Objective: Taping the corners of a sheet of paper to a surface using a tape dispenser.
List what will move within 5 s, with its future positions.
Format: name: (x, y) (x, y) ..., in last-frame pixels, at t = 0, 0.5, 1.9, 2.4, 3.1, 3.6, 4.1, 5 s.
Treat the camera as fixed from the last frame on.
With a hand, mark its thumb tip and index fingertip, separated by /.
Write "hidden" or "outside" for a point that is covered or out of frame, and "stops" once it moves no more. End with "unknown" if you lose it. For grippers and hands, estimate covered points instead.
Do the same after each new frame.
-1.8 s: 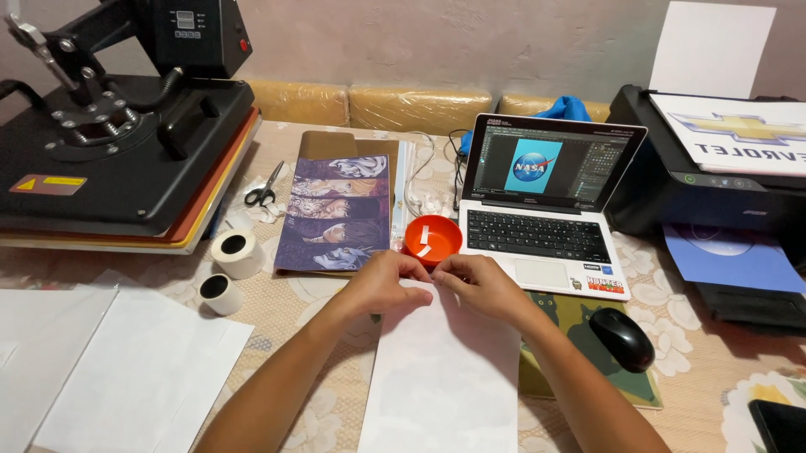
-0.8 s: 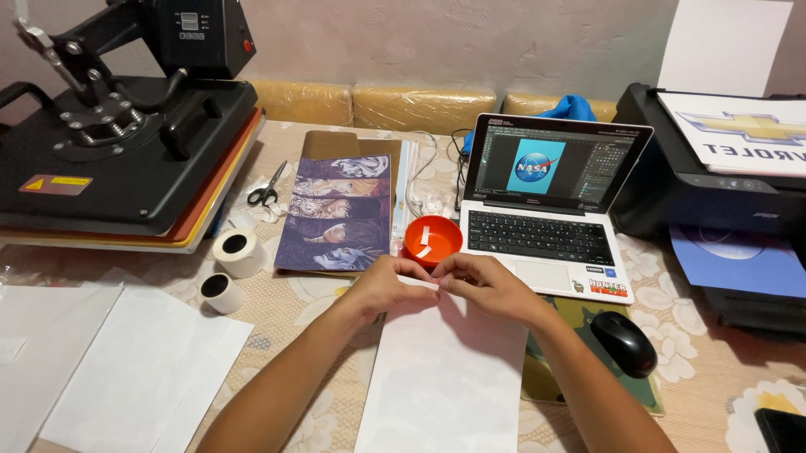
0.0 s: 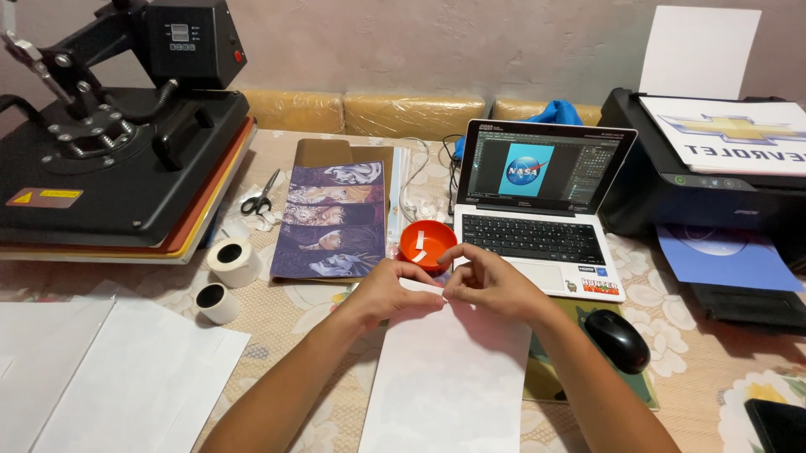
white paper sheet: (448, 375) (450, 381) (453, 381) (455, 377) (454, 380) (456, 378) (458, 377) (467, 367)
left hand: (447, 308)/(441, 290) (447, 312)/(443, 289) (433, 329)/(431, 306) (425, 320)/(421, 308) (419, 314)/(418, 308) (418, 315)/(419, 300) (418, 322)/(421, 301) (428, 342)/(422, 321)
right hand: (445, 298)/(435, 269) (443, 314)/(437, 277) (446, 307)/(438, 286) (445, 305)/(437, 285) (444, 306)/(436, 288) (451, 299)/(441, 282) (447, 302)/(438, 294) (481, 274)/(470, 264)

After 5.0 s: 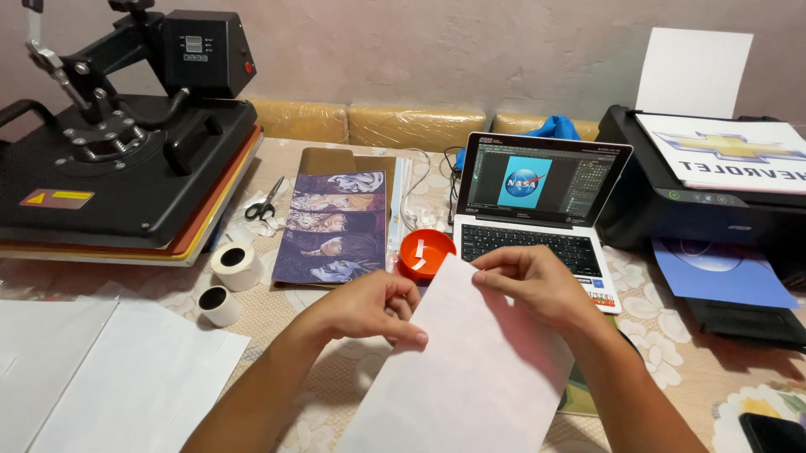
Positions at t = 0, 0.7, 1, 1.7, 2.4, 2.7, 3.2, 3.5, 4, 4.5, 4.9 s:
white paper sheet: (463, 371) (448, 380) (453, 381) (446, 396) (436, 411) (437, 409) (441, 407) (440, 407) (452, 410) stops
small white tape strip: hidden hidden hidden hidden hidden hidden hidden (424, 255) (474, 289) (491, 298) (494, 305)
left hand: (425, 346)/(420, 325) (388, 353)/(396, 327) (358, 349)/(354, 324) (356, 331)/(355, 332) (377, 321)/(361, 319) (408, 254)/(419, 261) (413, 259)/(417, 257) (422, 248)/(434, 235) (464, 281)/(470, 273) (482, 305)/(478, 291) (487, 318)/(488, 316)
right hand: (479, 280)/(469, 270) (537, 306)/(526, 288) (550, 311)/(551, 310) (539, 330)/(549, 336) (509, 362)/(520, 345) (507, 362)/(524, 342) (509, 363)/(524, 347) (510, 359)/(524, 350) (485, 298)/(483, 283) (512, 297)/(505, 295) (510, 313)/(505, 307)

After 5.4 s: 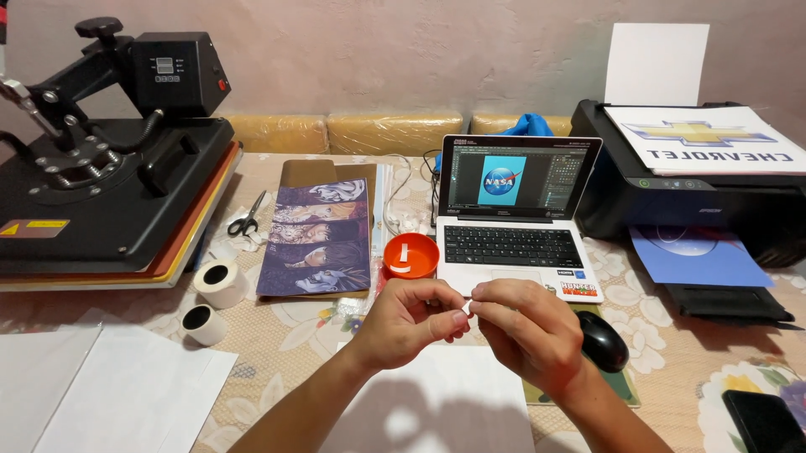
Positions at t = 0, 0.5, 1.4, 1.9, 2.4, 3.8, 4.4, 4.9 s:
small white tape strip: (467, 307) (469, 308) (469, 310) (470, 311) (469, 313) (528, 305) (504, 358) (500, 345)
left hand: (463, 317)/(464, 316) (464, 316)/(469, 318) (464, 319)/(471, 318) (466, 319)/(472, 320) (467, 322)/(469, 322) (397, 239)/(404, 239) (394, 211)/(401, 218) (423, 209)/(420, 212)
right hand: (481, 318)/(474, 307) (481, 318)/(478, 309) (480, 321)/(476, 311) (483, 320)/(476, 312) (480, 323)/(475, 314) (544, 297)/(532, 298) (521, 344)/(515, 343) (515, 341)/(514, 337)

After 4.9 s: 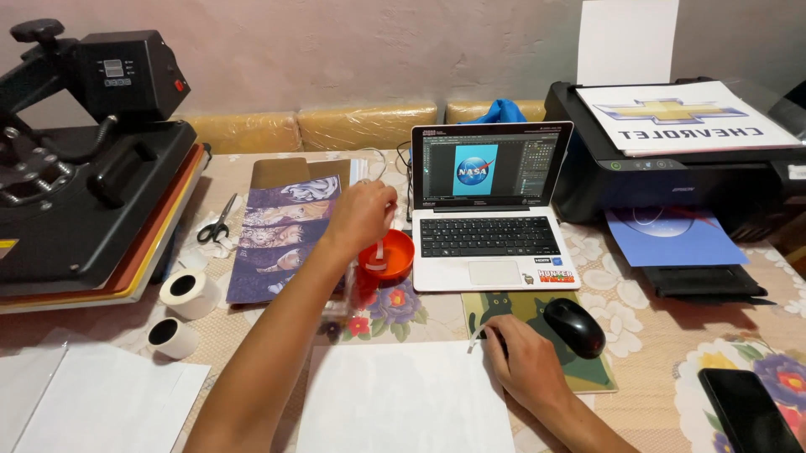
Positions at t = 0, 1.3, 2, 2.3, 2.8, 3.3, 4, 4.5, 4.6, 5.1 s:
white paper sheet: (405, 409) (402, 421) (400, 424) (399, 425) (399, 421) (400, 422) (399, 424) (399, 424) (399, 424) (425, 399)
small white tape strip: (475, 340) (486, 322) (475, 339) (472, 341) (472, 338) (466, 341) (467, 342) hidden hidden hidden
left hand: (392, 205)/(389, 208) (460, 369)/(452, 338) (462, 377)/(456, 344) (462, 377)/(456, 346) (467, 376)/(452, 346) (467, 377)/(448, 341) (469, 378)/(445, 343) (467, 383)/(443, 343) (466, 383)/(443, 341) (359, 358)/(359, 325)
right hand: (489, 334)/(488, 330) (499, 313)/(495, 315) (484, 336)/(486, 342) (486, 339)/(491, 345) (475, 362)/(475, 331) (476, 351)/(469, 345) (472, 346)/(469, 321) (476, 359)/(468, 335) (475, 356)/(470, 335) (500, 313)/(494, 300)

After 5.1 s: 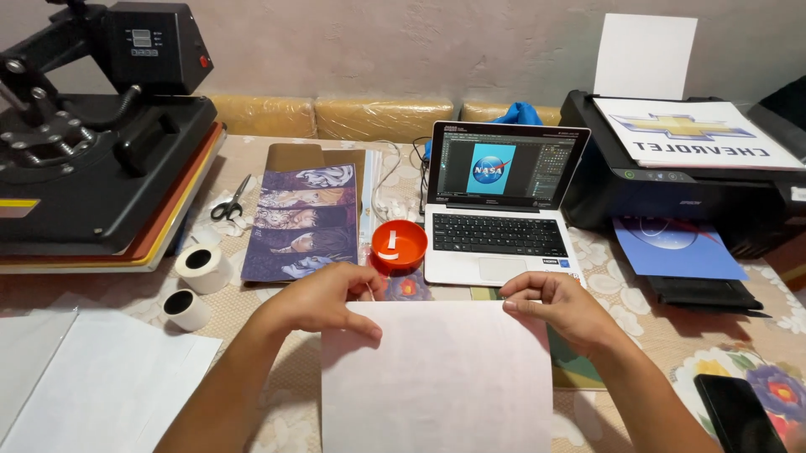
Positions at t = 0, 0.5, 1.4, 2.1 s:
white paper sheet: (436, 383) (441, 331) (411, 294) (390, 292)
left hand: (376, 338)/(376, 306) (371, 295)/(374, 284) (333, 268)/(330, 248) (304, 263)/(305, 243)
right hand: (511, 307)/(505, 293) (519, 269)/(520, 255) (489, 274)/(483, 257) (502, 289)/(486, 296)

